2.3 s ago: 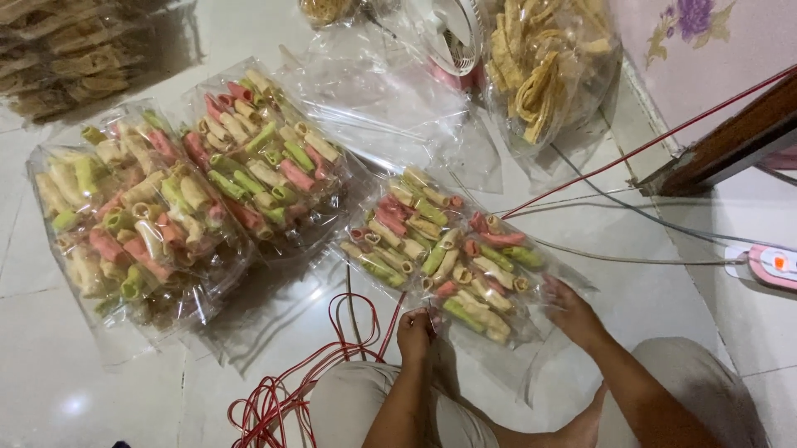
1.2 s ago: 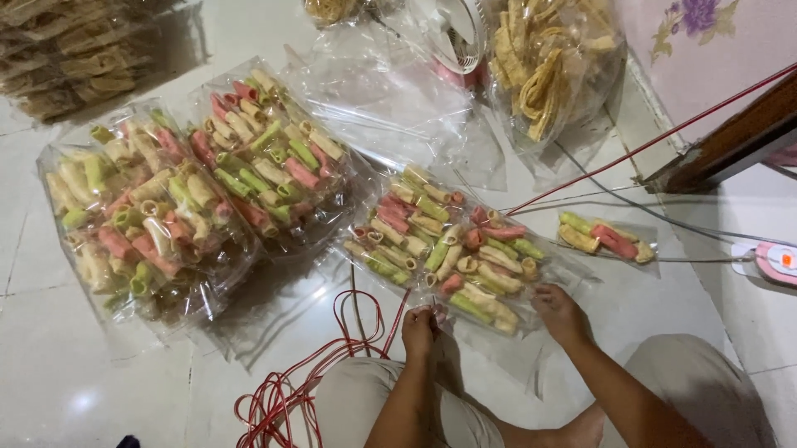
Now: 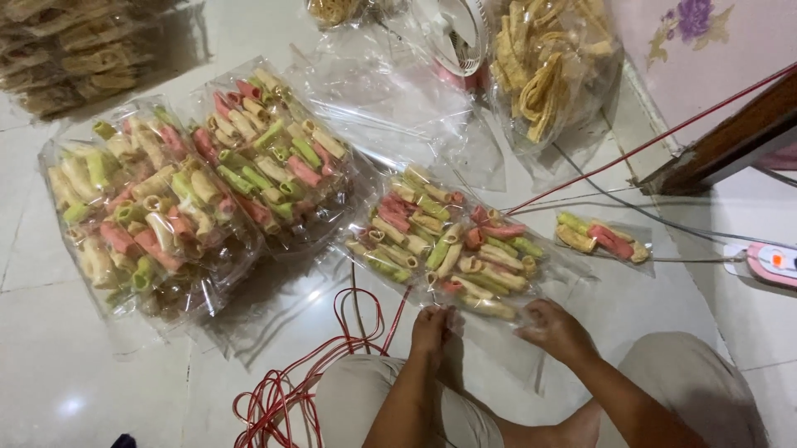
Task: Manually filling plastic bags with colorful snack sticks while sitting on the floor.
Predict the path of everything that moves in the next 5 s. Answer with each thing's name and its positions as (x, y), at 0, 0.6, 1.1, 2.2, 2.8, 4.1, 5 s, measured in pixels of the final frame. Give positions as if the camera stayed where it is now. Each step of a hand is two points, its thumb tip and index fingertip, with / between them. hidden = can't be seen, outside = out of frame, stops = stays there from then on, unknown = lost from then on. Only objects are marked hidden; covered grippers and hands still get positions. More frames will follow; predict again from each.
large clear bag of snack packets: (451, 256) (452, 254) (452, 252) (454, 251) (452, 248) (450, 245) (462, 272)
small packet of mostly yellow snack sticks: (603, 239) (603, 239) (603, 239) (603, 239) (603, 239) (598, 231) (577, 344)
left hand: (449, 305)/(445, 310) (448, 304)/(449, 304) (448, 311)/(453, 307) (450, 305)/(447, 305) (446, 299)/(446, 302) (437, 302)/(442, 301) (485, 334)/(467, 304)
right hand: (516, 330)/(525, 304) (528, 324)/(526, 302) (514, 328)/(521, 306) (476, 329)/(474, 296) (540, 328)/(538, 321) (605, 238)/(611, 224) (595, 336)/(584, 333)

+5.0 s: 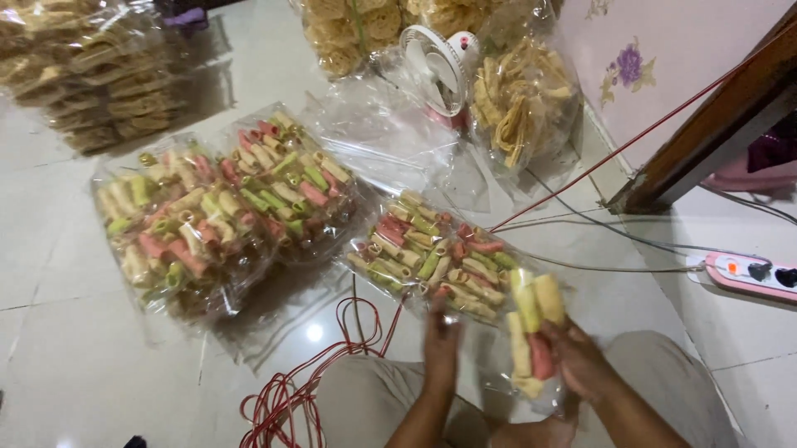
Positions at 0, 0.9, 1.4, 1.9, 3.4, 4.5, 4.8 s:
large clear bag of snack packets: (438, 264) (438, 264) (438, 264) (435, 273) (432, 279) stops
small packet of mostly yellow snack sticks: (533, 331) (578, 370) (555, 359) (528, 343) (473, 351) (461, 337) (455, 332)
left hand: (457, 324)/(443, 303) (569, 367)/(545, 325) (500, 376)/(507, 345) (494, 353)/(497, 323) (436, 324)/(432, 333) (445, 331)/(452, 338) (448, 330)/(443, 343)
right hand: (550, 326)/(542, 326) (588, 354)/(580, 329) (573, 375)/(564, 355) (540, 356)/(529, 336) (498, 362)/(491, 344) (502, 370)/(499, 357) (487, 357)/(491, 349)

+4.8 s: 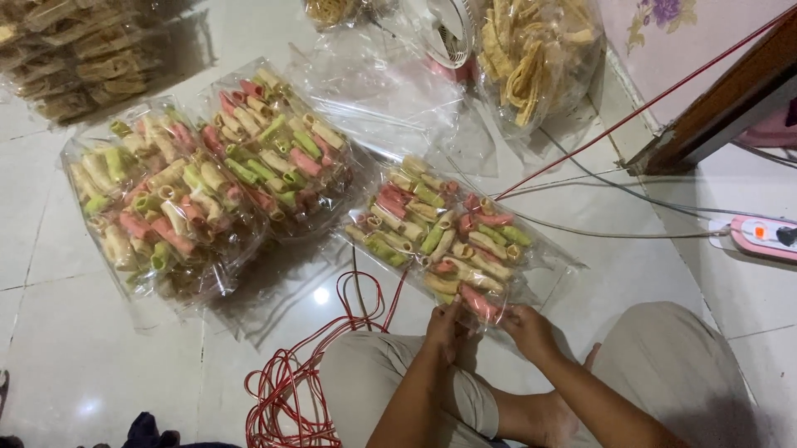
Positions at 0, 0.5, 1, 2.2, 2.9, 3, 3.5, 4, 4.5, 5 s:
small packet of green, pink and cream snack sticks: hidden (679, 262) (679, 262) (536, 349) (599, 364) (599, 363) (607, 358) (567, 353) (556, 347) (534, 347)
left hand: (458, 292)/(453, 303) (444, 288)/(446, 298) (442, 289)/(444, 300) (546, 339)/(522, 294) (584, 390)/(565, 329) (587, 391)/(566, 331) (561, 344)/(574, 313) (459, 303)/(434, 311) (465, 309)/(451, 308) (468, 310)/(455, 311)
right hand: (500, 319)/(503, 310) (504, 323)/(511, 305) (572, 278)/(564, 267) (540, 365)/(552, 297) (606, 344)/(593, 318) (601, 337)/(591, 315) (603, 364)/(595, 296) (596, 362)/(588, 334) (575, 354)/(574, 337) (551, 354)/(546, 333)

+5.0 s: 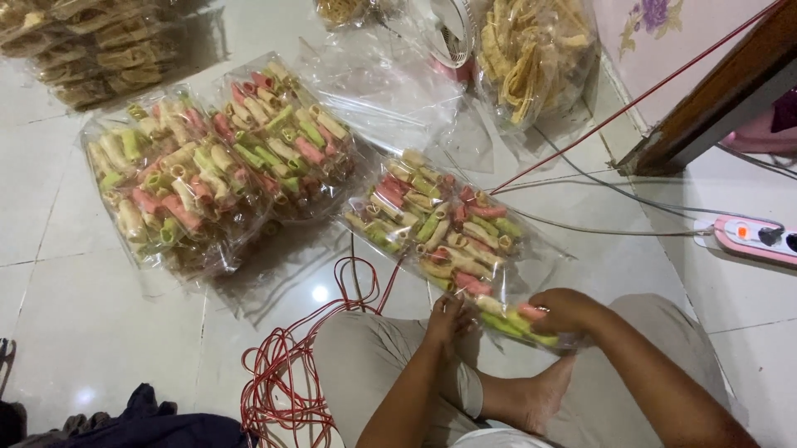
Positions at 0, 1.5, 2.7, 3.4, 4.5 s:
small packet of green, pink and cream snack sticks: (518, 321) (480, 302) (472, 300) (480, 314) (475, 306)
left hand: (460, 293)/(449, 296) (483, 300)/(476, 316) (465, 291)/(461, 293) (458, 284)/(424, 287) (452, 289)/(422, 290)
right hand: (536, 333)/(533, 316) (493, 321)/(494, 305) (489, 306)/(494, 287) (506, 311)/(491, 307) (504, 329)/(497, 315)

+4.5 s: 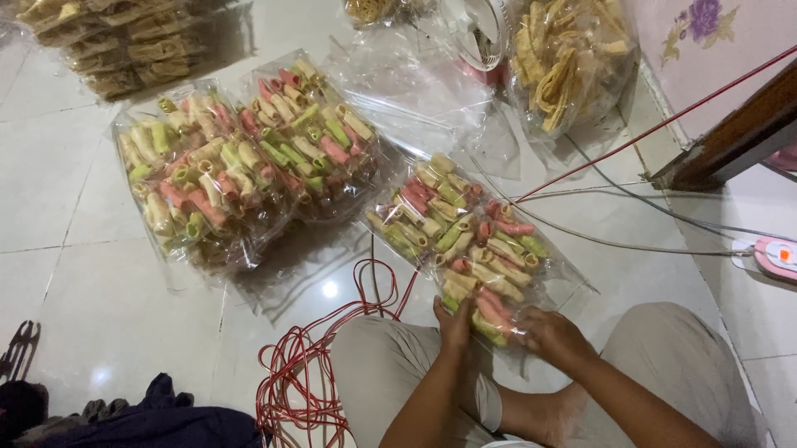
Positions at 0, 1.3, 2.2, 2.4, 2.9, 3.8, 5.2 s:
small packet of green, pink and cream snack sticks: (493, 319) (492, 321) (487, 311) hidden hidden hidden (476, 317)
left hand: (471, 300)/(438, 298) (466, 296)/(431, 295) (477, 295)/(426, 284) (496, 292)/(483, 263) (516, 298)/(508, 267) (537, 284)/(534, 252) (444, 276)/(415, 272)
right hand: (523, 345)/(516, 329) (513, 353)/(499, 318) (513, 328)/(488, 301) (509, 333)/(498, 309) (536, 317)/(529, 311) (566, 265)/(556, 261) (507, 326)/(502, 327)

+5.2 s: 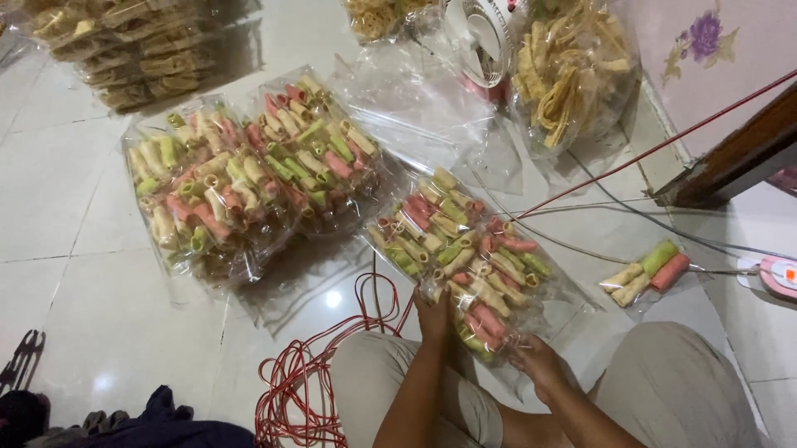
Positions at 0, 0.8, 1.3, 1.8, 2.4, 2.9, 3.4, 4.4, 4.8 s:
large clear bag of snack packets: (461, 259) (462, 257) (456, 255) (457, 255) (458, 253) (458, 255) (457, 252) (504, 268) (380, 125)
left hand: (448, 289)/(419, 284) (508, 308)/(500, 279) (514, 323)/(509, 290) (513, 321)/(508, 289) (515, 325)/(517, 296) (520, 332)/(517, 296) (503, 316)/(483, 283) (471, 347)/(449, 290) (340, 235)/(324, 196)
right hand: (512, 340)/(506, 340) (516, 345)/(508, 331) (546, 306)/(509, 320) (576, 279)/(538, 277) (527, 312)/(505, 316) (567, 270)/(550, 263) (543, 323)/(535, 323) (606, 207)/(604, 225) (469, 81)/(452, 82)

